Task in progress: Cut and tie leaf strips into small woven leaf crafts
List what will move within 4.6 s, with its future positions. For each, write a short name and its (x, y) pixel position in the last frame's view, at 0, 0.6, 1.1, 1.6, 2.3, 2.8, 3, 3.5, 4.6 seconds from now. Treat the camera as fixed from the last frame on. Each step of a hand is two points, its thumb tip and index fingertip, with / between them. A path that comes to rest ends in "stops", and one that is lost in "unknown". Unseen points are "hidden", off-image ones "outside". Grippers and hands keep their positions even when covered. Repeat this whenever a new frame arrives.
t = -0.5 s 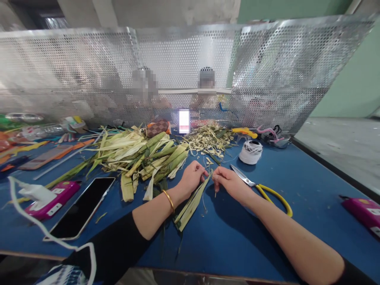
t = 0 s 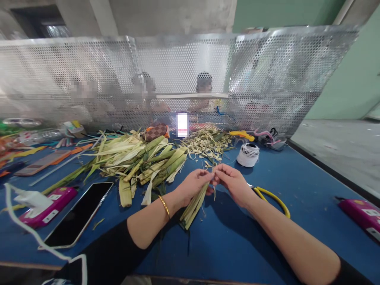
bundle of pale green leaf strips: (198, 199) (191, 199) (178, 184) (177, 185) (175, 185) (176, 187) (177, 188) (178, 185) (191, 194)
scissors with red and yellow handles: (256, 190) (256, 190) (251, 191) (231, 170) (207, 175) (205, 177) (206, 176) (215, 175) (217, 188)
left hand: (215, 174)/(212, 177) (212, 172)/(203, 177) (192, 156)/(189, 160) unknown
right hand: (214, 171)/(215, 176) (208, 184)/(205, 190) (264, 202)/(256, 191) (231, 181)/(230, 163) (214, 162)/(195, 178) (214, 164)/(194, 181) (212, 165)/(195, 182) (208, 172)/(208, 178) (213, 223)/(216, 224)

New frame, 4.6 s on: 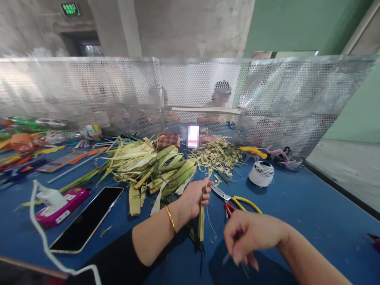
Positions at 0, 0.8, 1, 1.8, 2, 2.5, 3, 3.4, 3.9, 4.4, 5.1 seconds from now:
bundle of pale green leaf strips: (202, 210) (212, 207) (216, 212) (229, 204) (226, 199) (228, 204) (225, 201) (226, 205) (217, 200) (211, 191) (208, 192)
left hand: (212, 177)/(213, 185) (217, 180)/(221, 180) (217, 177)/(221, 179) (213, 182)/(225, 189) (213, 181)/(224, 187) (224, 201)/(236, 206) (233, 203)/(237, 208) (236, 208)/(239, 211) (222, 189)/(228, 194) (213, 180)/(217, 182) (211, 178)/(216, 179)
right hand: (230, 247)/(232, 248) (211, 198)/(211, 201) (213, 199)/(217, 207) (231, 183)/(232, 189) (226, 190)/(223, 182) (228, 184)/(232, 195) (228, 184)/(231, 191) (228, 184)/(235, 195) (230, 180)/(233, 189) (215, 202)/(220, 213) (215, 208)/(204, 204)

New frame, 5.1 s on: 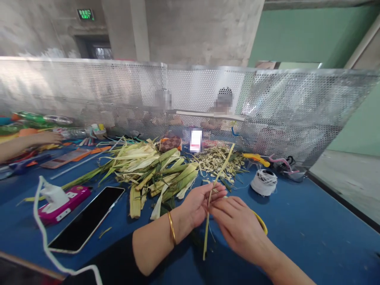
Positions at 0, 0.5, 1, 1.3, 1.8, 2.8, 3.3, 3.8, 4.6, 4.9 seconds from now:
bundle of pale green leaf strips: (210, 198) (216, 215) (226, 208) (222, 202) (219, 203) (215, 202) (212, 196) (212, 197) (219, 196) (216, 198)
left hand: (214, 184)/(219, 185) (231, 201)/(237, 206) (235, 212)/(237, 220) (228, 199)/(230, 204) (227, 197)/(229, 202) (221, 191)/(227, 197) (213, 184)/(220, 188) (216, 187)/(219, 187) (220, 192)/(221, 186) (218, 190)/(220, 190)
right hand: (218, 215)/(206, 210) (231, 193)/(226, 196) (228, 196)/(230, 202) (231, 200)/(227, 201) (229, 203)/(222, 201) (228, 201)/(225, 197) (225, 201)/(222, 200) (225, 204)/(217, 199) (226, 210)/(219, 213) (223, 211)/(217, 213)

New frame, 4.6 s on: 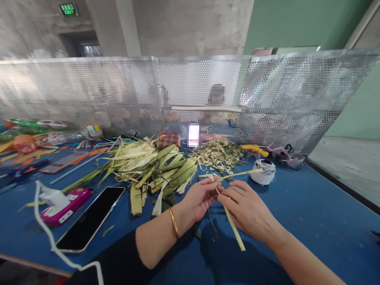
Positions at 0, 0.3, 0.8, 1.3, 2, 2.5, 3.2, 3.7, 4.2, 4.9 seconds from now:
bundle of pale green leaf strips: (218, 188) (214, 190) (217, 187) (226, 194) (220, 192) (223, 194) (223, 196) (227, 208) (211, 189) (217, 192)
left hand: (218, 184)/(219, 178) (217, 182)/(218, 183) (219, 182)/(221, 181) (231, 195)/(231, 195) (224, 187)/(228, 189) (228, 189)/(230, 191) (229, 192)/(233, 195) (237, 198)/(240, 212) (212, 179)/(219, 180) unknown
right hand: (224, 201)/(218, 204) (222, 202)/(216, 204) (222, 190)/(219, 188) (229, 186)/(228, 192) (230, 185)/(233, 187) (229, 183)/(229, 188) (236, 178)/(246, 199) (228, 188)/(229, 195) (221, 205)/(217, 208) (219, 202)/(215, 205)

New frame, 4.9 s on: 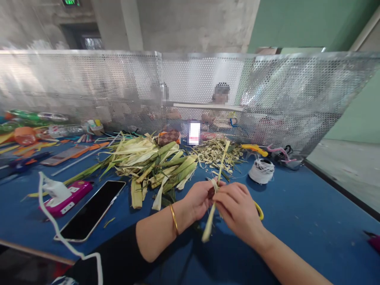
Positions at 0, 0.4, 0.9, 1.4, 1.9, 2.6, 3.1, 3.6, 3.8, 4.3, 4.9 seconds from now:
bundle of pale green leaf strips: (216, 188) (219, 188) (218, 187) (213, 185) (214, 185) (224, 192) (216, 184) (221, 190) (222, 194) (225, 196) (228, 191)
right hand: (218, 198)/(214, 201) (224, 183)/(226, 188) (224, 185)/(226, 192) (222, 195)/(218, 183) (222, 193)/(216, 194) (230, 184)/(229, 191) (235, 186)/(226, 184) (229, 183)/(223, 182) (224, 189)/(220, 188) (226, 189)/(230, 194) (225, 185)/(228, 190)

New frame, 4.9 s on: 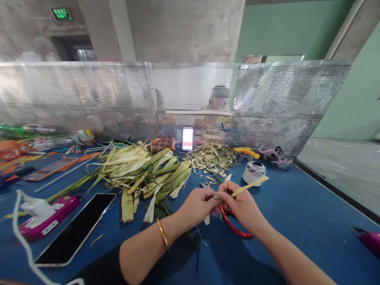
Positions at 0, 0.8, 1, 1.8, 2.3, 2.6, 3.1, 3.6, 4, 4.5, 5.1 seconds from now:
bundle of pale green leaf strips: (221, 197) (218, 191) (216, 189) (215, 191) (216, 193) (216, 194) (217, 194) (217, 194) (216, 193) (215, 192) (213, 192)
left hand: (226, 197)/(222, 207) (220, 193)/(219, 201) (219, 192)/(219, 198) (218, 185)/(215, 193) (218, 188)/(216, 193) (218, 189)/(216, 195) (218, 190)/(217, 196) (219, 190)/(217, 197) (219, 189)/(217, 195) (218, 191)/(218, 199) (211, 188)/(215, 200)
right hand: (218, 191)/(221, 196) (220, 189)/(212, 190) (220, 188)/(212, 189) (238, 176)/(231, 180) (221, 193)/(227, 201) (222, 195)/(228, 203) (221, 194)/(226, 203) (221, 194)/(226, 202) (218, 193)/(224, 201) (220, 192)/(225, 202) (222, 193)/(217, 194)

